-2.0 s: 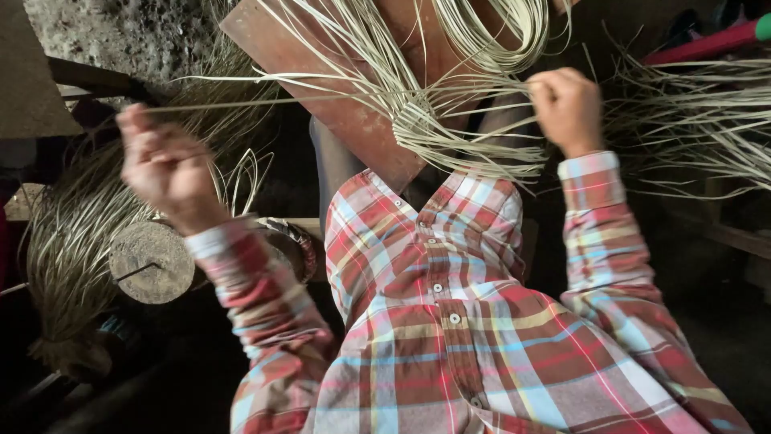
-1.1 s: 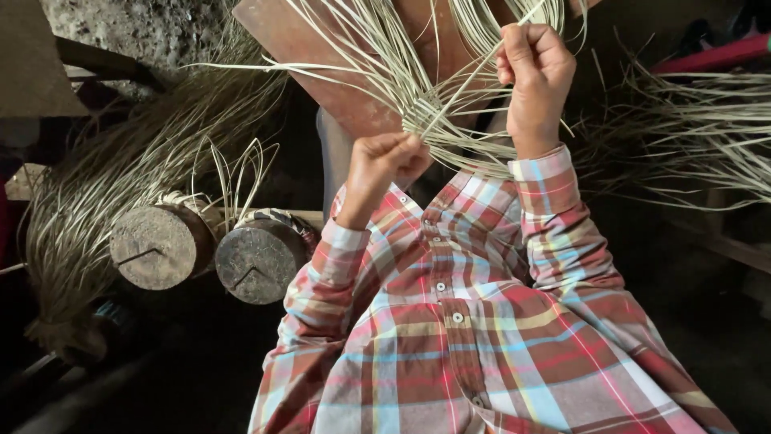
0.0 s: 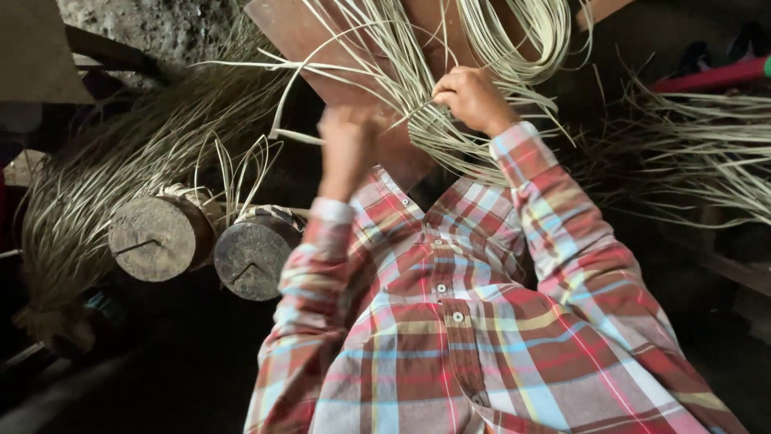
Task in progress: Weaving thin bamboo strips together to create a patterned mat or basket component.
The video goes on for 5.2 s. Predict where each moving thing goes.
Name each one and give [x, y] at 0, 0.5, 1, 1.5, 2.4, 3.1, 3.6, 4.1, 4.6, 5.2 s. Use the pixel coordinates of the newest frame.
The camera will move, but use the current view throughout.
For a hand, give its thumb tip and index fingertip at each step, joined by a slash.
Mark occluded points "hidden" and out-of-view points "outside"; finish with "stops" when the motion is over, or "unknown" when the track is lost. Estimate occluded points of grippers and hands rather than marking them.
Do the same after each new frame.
partly woven bamboo mat: [431, 118] [432, 123] [427, 128] [429, 126] [429, 125] [424, 128] [427, 132] [429, 134] [426, 133] [421, 129]
thin bamboo strip: [343, 36] [293, 79] [341, 180] [342, 183] [340, 184] [338, 174] [344, 156] [335, 145] [354, 194] [353, 193]
left hand: [365, 133]/[368, 119] [407, 127]/[410, 129] [400, 131]/[404, 138] [404, 130]/[407, 132] [406, 130]/[411, 130] [405, 133]/[401, 133] [408, 133]/[413, 124] [409, 124]/[414, 126] [406, 125]/[411, 128] [406, 132]/[408, 136]
right hand: [434, 97]/[433, 98] [425, 103]/[429, 104] [476, 51]/[481, 59] [432, 129]/[427, 95] [436, 102]/[412, 101] [411, 120]/[413, 115] [412, 117]/[416, 110] [412, 125]/[414, 123] [411, 128]/[411, 117] [413, 120]/[408, 111]

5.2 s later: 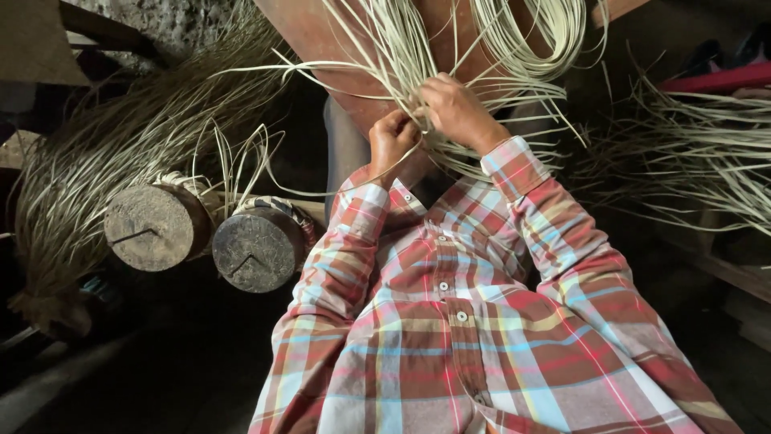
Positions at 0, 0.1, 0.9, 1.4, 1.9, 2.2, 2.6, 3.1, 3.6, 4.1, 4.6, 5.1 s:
thin bamboo strip: [355, 187] [355, 186] [355, 186] [354, 184] [354, 188] [346, 172] [342, 166] hidden hidden hidden hidden hidden
left hand: [412, 126]/[414, 131] [411, 121]/[413, 127] [415, 116]/[411, 129] [419, 117]/[417, 129] [421, 114]/[414, 125] [417, 115]/[416, 113] [420, 118]/[419, 119] [430, 113]/[416, 122] [429, 118]/[421, 113] outside [428, 132]/[422, 128] [416, 112]/[416, 118]
right hand: [419, 114]/[414, 104] [425, 115]/[420, 111] [432, 119]/[424, 117] [429, 107]/[417, 90] [433, 104]/[427, 101] [396, 151]/[415, 115] [413, 138]/[415, 134] [655, 167]/[698, 151] [439, 169]/[466, 133] [438, 162]/[453, 160] [443, 163]/[449, 160] [488, 126]/[492, 133]

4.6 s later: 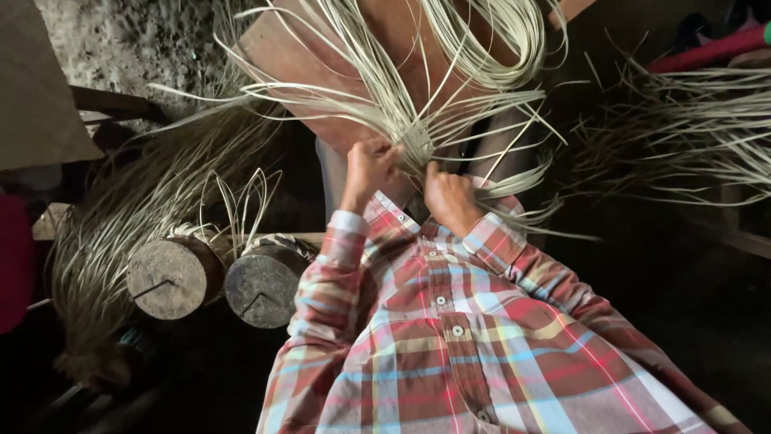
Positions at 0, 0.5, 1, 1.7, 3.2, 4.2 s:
left hand: [405, 155]/[400, 151] [391, 138]/[393, 143] [398, 145]/[394, 143] [377, 147]/[381, 146] [376, 151]/[380, 150] [373, 153]/[375, 151]
right hand: [429, 181]/[435, 176] [461, 140]/[467, 145] [552, 54]/[541, 49] [516, 65]/[512, 66] [556, 35]/[552, 44] [555, 44]/[556, 50]

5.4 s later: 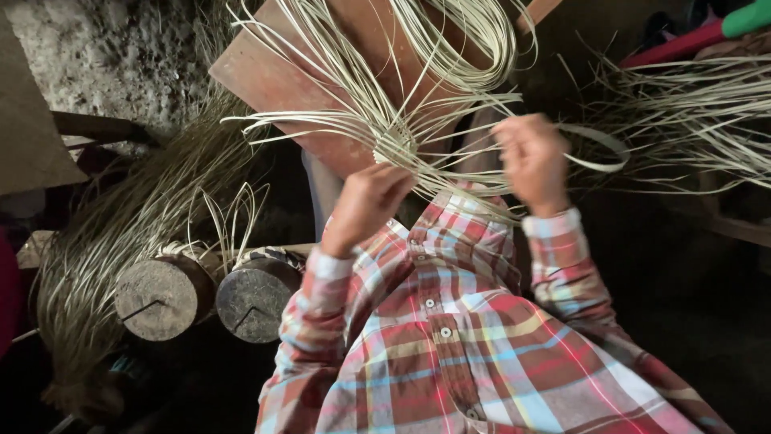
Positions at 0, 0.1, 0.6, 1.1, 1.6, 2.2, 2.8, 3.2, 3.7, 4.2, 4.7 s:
thin bamboo strip: [596, 135] [627, 141] [639, 114] [344, 136] [440, 138] [342, 156] [296, 217] [217, 254] [174, 283] [211, 400] [230, 351]
left hand: [414, 184]/[415, 184] [389, 189]/[382, 194] [398, 173]/[409, 180] [72, 204]/[96, 185] [351, 146]/[360, 146] [212, 196]/[223, 181] [272, 210]/[274, 174] [230, 256]/[239, 256] [187, 325]/[186, 320] [228, 327]/[225, 315] [204, 281]/[204, 284]
right hand: [504, 130]/[495, 129] [554, 110]/[544, 111] [412, 163]/[402, 162] [586, 113]/[572, 109] [460, 94]/[459, 98] [524, 115]/[522, 125] [370, 179]/[364, 174] [413, 119]/[418, 104] [411, 132]/[413, 122] [453, 127]/[453, 124] [511, 67]/[503, 61]

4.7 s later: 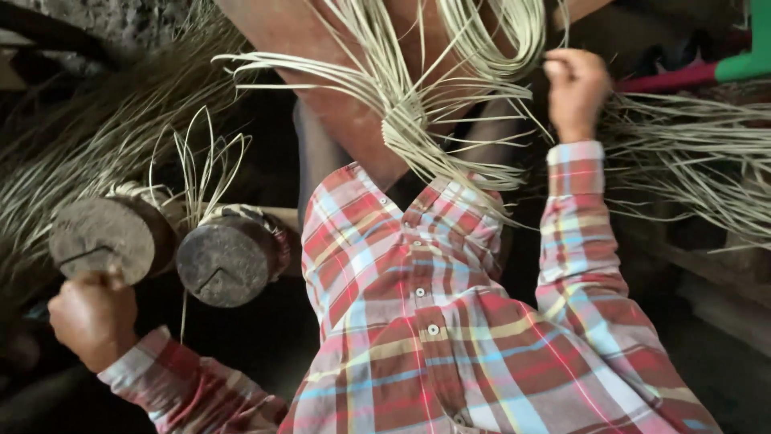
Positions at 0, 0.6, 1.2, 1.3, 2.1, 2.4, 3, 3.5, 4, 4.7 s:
thin bamboo strip: hidden hidden [580, 19] [576, 16] [644, 156] [600, 98] [453, 149] [348, 110] [471, 117] [445, 94]
left hand: [165, 218]/[164, 221] [308, 137]/[303, 139] [401, 137]/[388, 147] [410, 140]/[405, 137] [486, 185]/[484, 188] [447, 166]/[446, 163] [436, 193]/[438, 197] [16, 133]/outside [411, 95]/[426, 97] [441, 103]/[447, 88]
right hand: [554, 66]/[548, 58] [541, 51]/[540, 52] [564, 41]/[561, 49] [563, 41]/[557, 43] [684, 158]/[681, 145] [613, 188]/[609, 176] [484, 101]/[476, 102] [610, 129]/[604, 120] [483, 93]/[483, 100] [444, 100]/[447, 102]

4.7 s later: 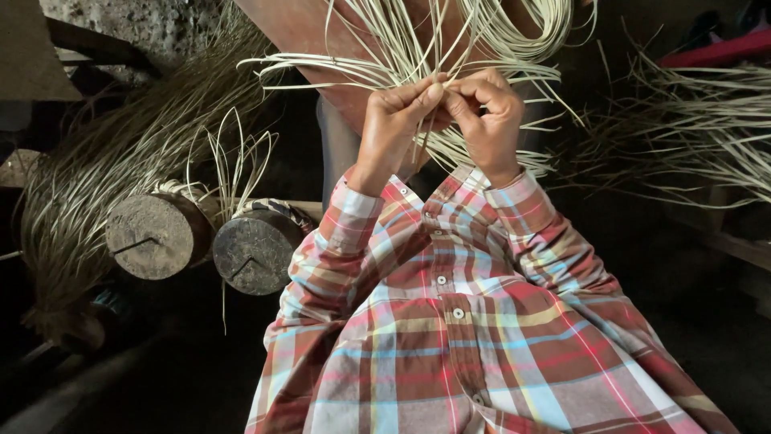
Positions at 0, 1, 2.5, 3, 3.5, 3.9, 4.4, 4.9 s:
partly woven bamboo mat: [431, 111] [431, 111] [416, 112] [421, 114] [418, 117] stops
thin bamboo strip: [443, 82] [366, 37] [291, 160] [308, 166] [308, 173] [307, 175] [307, 177] [306, 159]
left hand: [440, 92]/[447, 75] outside/[189, 11] [399, 113]/[397, 118] [399, 114]/[400, 114] stops
right hand: [442, 89]/[446, 90] [519, 78]/[518, 87] [416, 89]/[421, 91] [457, 55]/[463, 58] [415, 111]/[403, 106] [410, 100]/[396, 96] stops

